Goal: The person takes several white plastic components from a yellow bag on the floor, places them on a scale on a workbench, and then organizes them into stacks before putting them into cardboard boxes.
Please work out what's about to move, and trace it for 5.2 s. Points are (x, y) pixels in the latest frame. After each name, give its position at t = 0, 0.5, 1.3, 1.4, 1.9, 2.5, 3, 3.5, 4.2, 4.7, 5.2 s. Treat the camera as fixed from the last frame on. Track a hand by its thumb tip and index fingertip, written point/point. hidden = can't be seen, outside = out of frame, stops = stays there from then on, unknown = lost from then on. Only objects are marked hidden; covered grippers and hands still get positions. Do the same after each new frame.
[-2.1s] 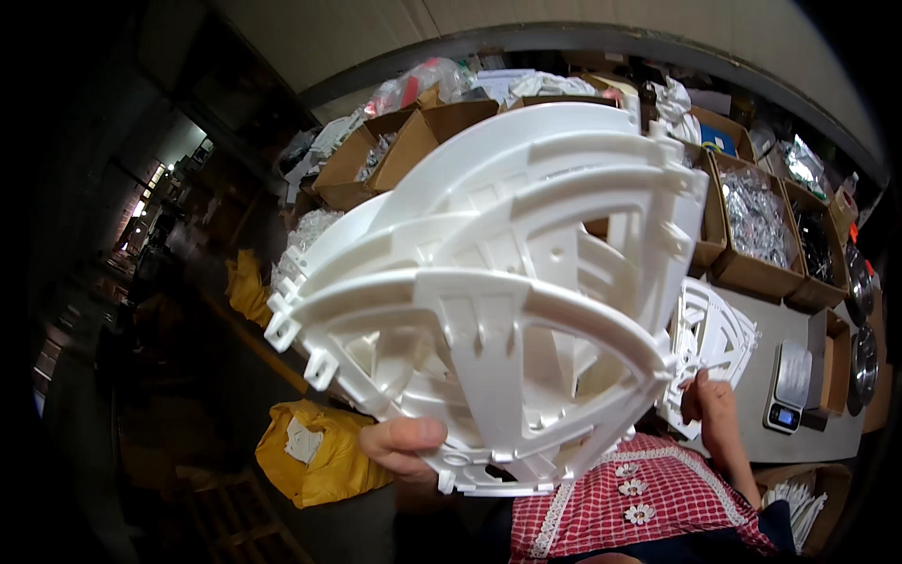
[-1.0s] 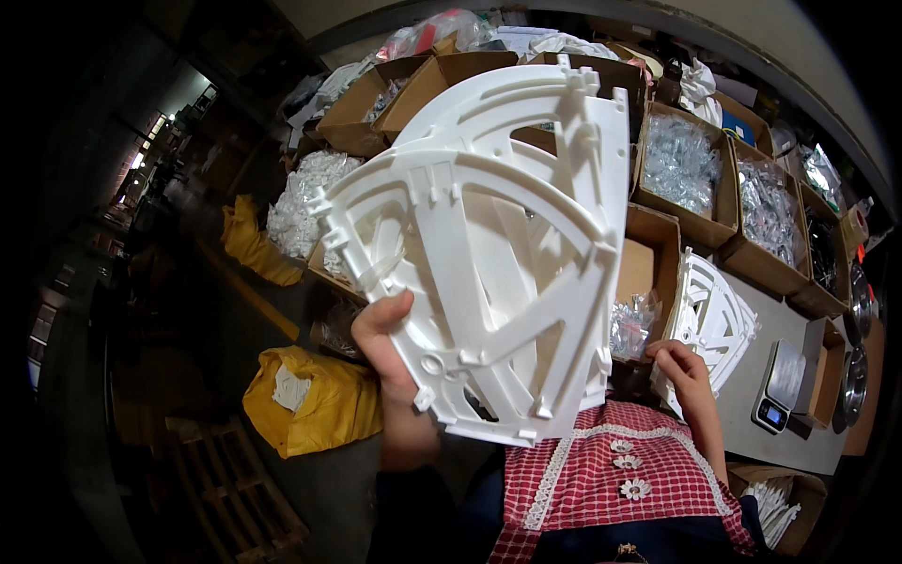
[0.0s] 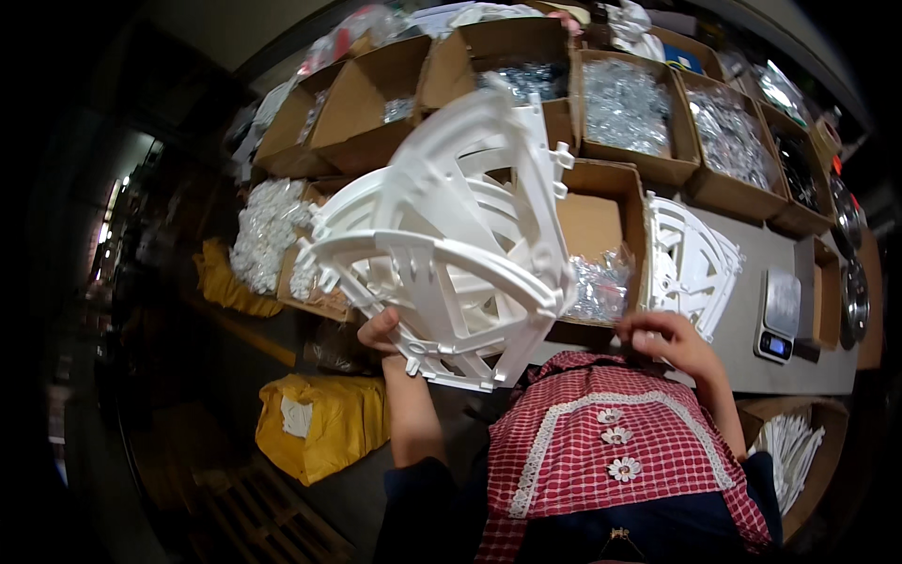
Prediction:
stack of white plastic fan-shaped brackets: (451, 261) (571, 248) (525, 280) (521, 280) (532, 275) (497, 277) (533, 270) stops
left hand: (385, 316)/(399, 260) (503, 233)/(504, 213) (468, 276)/(474, 258) (465, 274)/(469, 258) (467, 281)/(467, 268) (447, 310)/(427, 287) (456, 272)/(460, 270) (443, 285)/(418, 267) (662, 285)/(663, 264) (657, 253)/(644, 244) (654, 252)/(648, 246)
right hand: (634, 342)/(622, 325) (617, 273)/(629, 210) (722, 261)/(734, 239) (728, 262)/(740, 241) (706, 362)/(713, 345) (704, 381)/(707, 364) (697, 379)/(708, 357) (693, 457)/(676, 433) (704, 310)/(693, 280) (685, 258)/(681, 246) (663, 254)/(666, 243)

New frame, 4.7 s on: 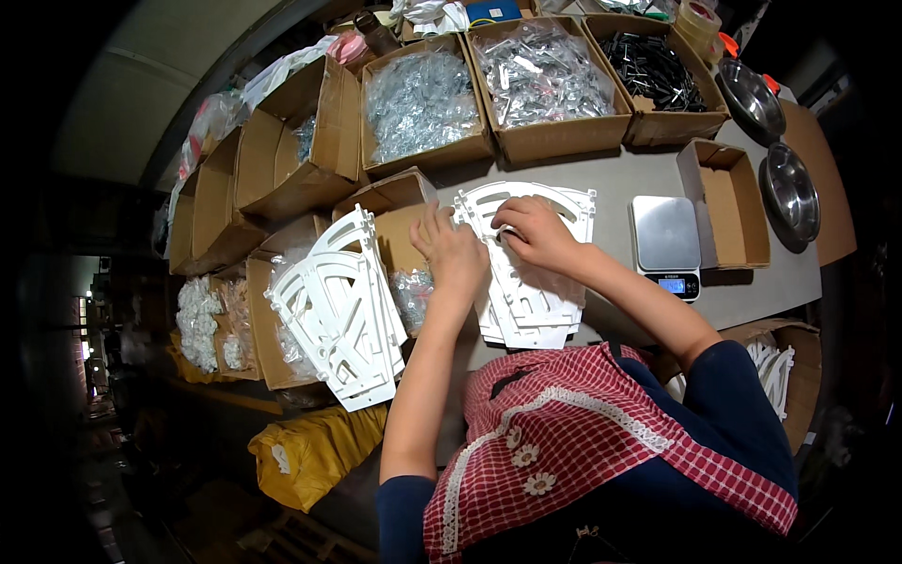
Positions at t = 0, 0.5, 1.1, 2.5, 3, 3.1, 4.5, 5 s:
stack of white plastic fan-shaped brackets: (528, 264) (528, 264) (528, 264) (528, 264) (528, 264) (528, 264) (512, 274) (499, 278)
left hand: (480, 241)/(466, 236) (478, 241)/(470, 236) (485, 238)/(480, 228) (481, 241)/(480, 231) (476, 241)/(474, 234) (476, 241)/(475, 234) (470, 246)/(465, 243) (461, 238)/(459, 237)
right hand: (508, 237)/(500, 226) (487, 239)/(486, 227) (489, 235)/(492, 226) (488, 232)/(495, 223) (487, 231)/(494, 224) (486, 232)/(493, 224) (488, 242)/(491, 234) (468, 260)/(466, 212)

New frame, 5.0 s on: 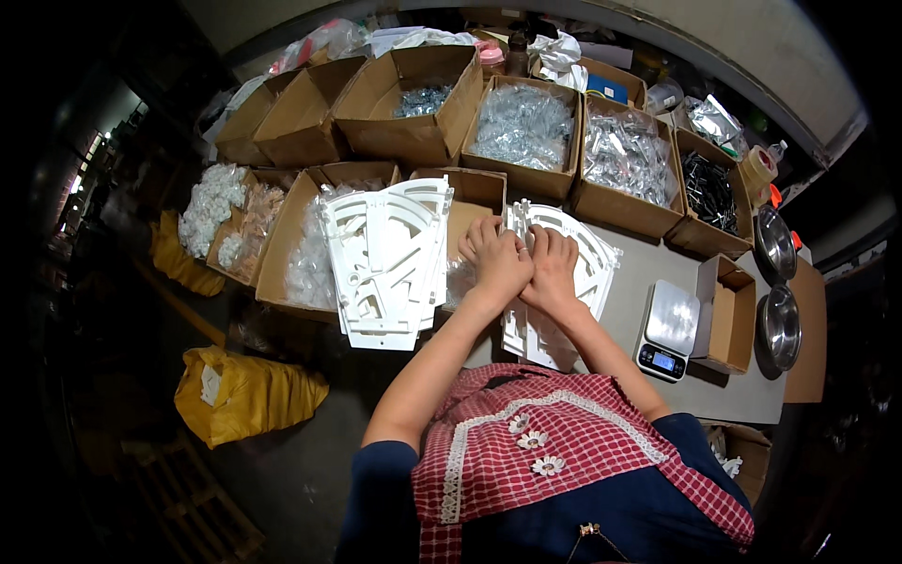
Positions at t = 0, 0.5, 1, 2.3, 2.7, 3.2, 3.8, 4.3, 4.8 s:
stack of white plastic fan-shaped brackets: (386, 261) (386, 261) (388, 262) (602, 289) (603, 286) (603, 288) (591, 284) stops
stack of white plastic fan-shaped brackets: (560, 282) (581, 286) (572, 342) stops
thin white tie strip: (536, 250) (547, 242) (300, 263) (530, 284) (539, 306) (531, 300) (534, 292) (530, 296) hidden
left hand: (517, 248)/(514, 248) (533, 254)/(530, 248) (324, 247)/(314, 250) (543, 284)/(530, 283) (552, 261)/(544, 258) (553, 254)/(550, 260) (547, 245)/(547, 252) (543, 249)/(547, 251) (550, 259)/(545, 259)
right hand: (514, 269)/(534, 227) (529, 273)/(558, 229) (455, 247)/(463, 245) (653, 292)/(655, 292) (595, 269)/(601, 241) (585, 261)/(587, 240) (567, 260)/(568, 252) (574, 240)/(576, 242) (598, 228)/(594, 208)

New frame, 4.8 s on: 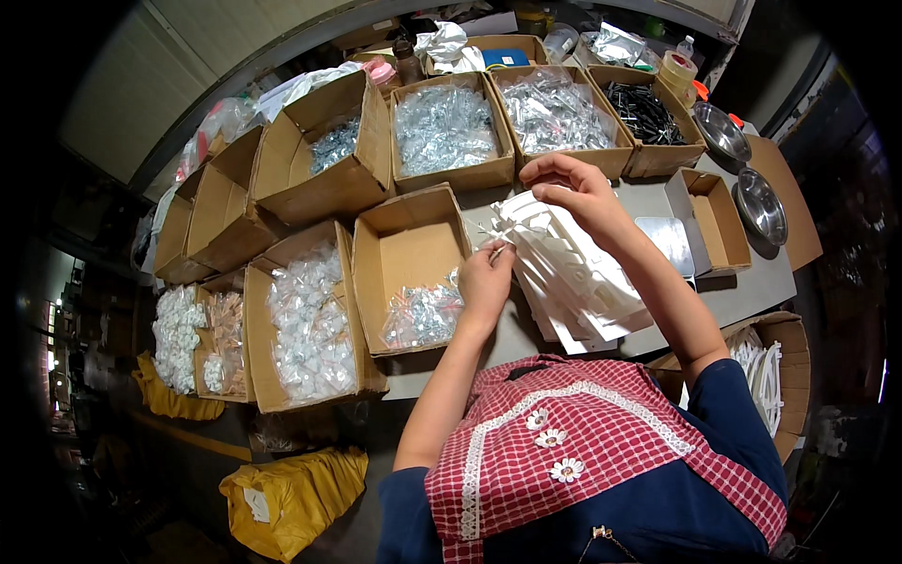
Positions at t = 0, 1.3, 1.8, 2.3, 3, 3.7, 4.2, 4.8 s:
thin white tie strip: hidden (389, 379) (378, 444) (328, 445) hidden hidden hidden hidden
thin white tie strip: (493, 243) (412, 365) (402, 438) (329, 443) hidden hidden hidden hidden
left hand: (507, 248)/(503, 250) (406, 373)/(417, 353) (393, 449)/(393, 437) (384, 527)/(380, 525) (343, 527)/(339, 532) (341, 529)/(338, 525) (344, 448)/(341, 436) (435, 379)/(443, 373)
right hand: (536, 198)/(524, 179) (454, 395)/(429, 379) (399, 430)/(401, 432) (330, 436)/(335, 437) (270, 430)/(264, 422) (486, 455)/(493, 453) (485, 477)/(493, 475) (611, 317)/(611, 299)

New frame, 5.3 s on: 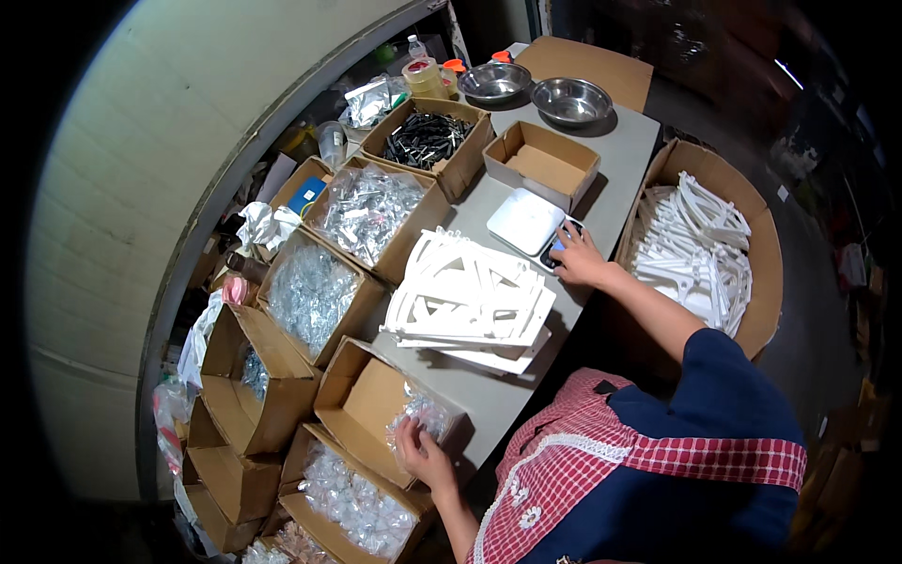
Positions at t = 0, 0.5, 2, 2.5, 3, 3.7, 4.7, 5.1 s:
digital scale: (534, 228) (531, 220) (330, 292) stops
small empty cardboard box: (541, 165) (541, 165) (541, 165) (543, 163) (368, 147) (361, 178) stops
white plastic fan-shaped bracket: hidden hidden hidden hidden (469, 278) (454, 284) (452, 258) (529, 185)
left hand: (422, 429)/(415, 417) (409, 417)/(384, 414) (415, 417)/(404, 413) (423, 421)/(417, 420) (423, 423)/(402, 422) (415, 415)/(411, 409) (411, 417)/(392, 413) (411, 411)/(392, 406)
right hand: (559, 274)/(552, 257) (518, 247)/(512, 194) (541, 186)/(525, 161) (547, 163)/(543, 159) (403, 176)/(386, 164) (471, 249)/(467, 231) (480, 206)/(483, 207) (555, 156)/(553, 148)

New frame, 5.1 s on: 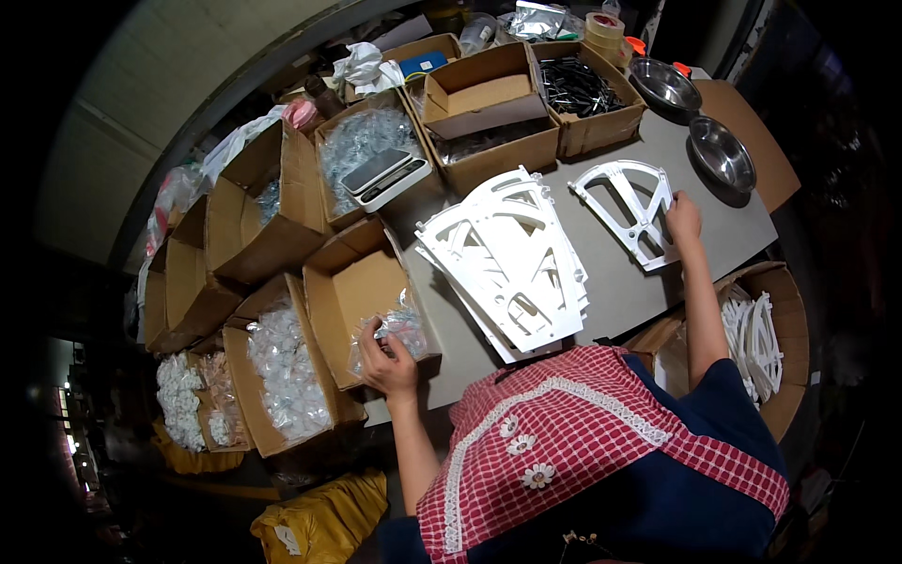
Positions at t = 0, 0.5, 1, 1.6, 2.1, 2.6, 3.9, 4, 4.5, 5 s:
white plastic fan-shaped bracket: (630, 209) (673, 208) stops
white plastic fan-shaped bracket: (513, 268) (511, 261) (619, 174) (633, 202) (605, 252) (622, 241) (616, 218) stops
right hand: (669, 200)/(672, 192) (481, 328)/(489, 298) (658, 192)/(660, 180) (666, 213)/(662, 208) (628, 229)/(627, 229) (646, 227)/(648, 226) (566, 231)/(570, 230) (568, 228)/(572, 226) (563, 236)/(570, 241) (577, 239)/(579, 239)

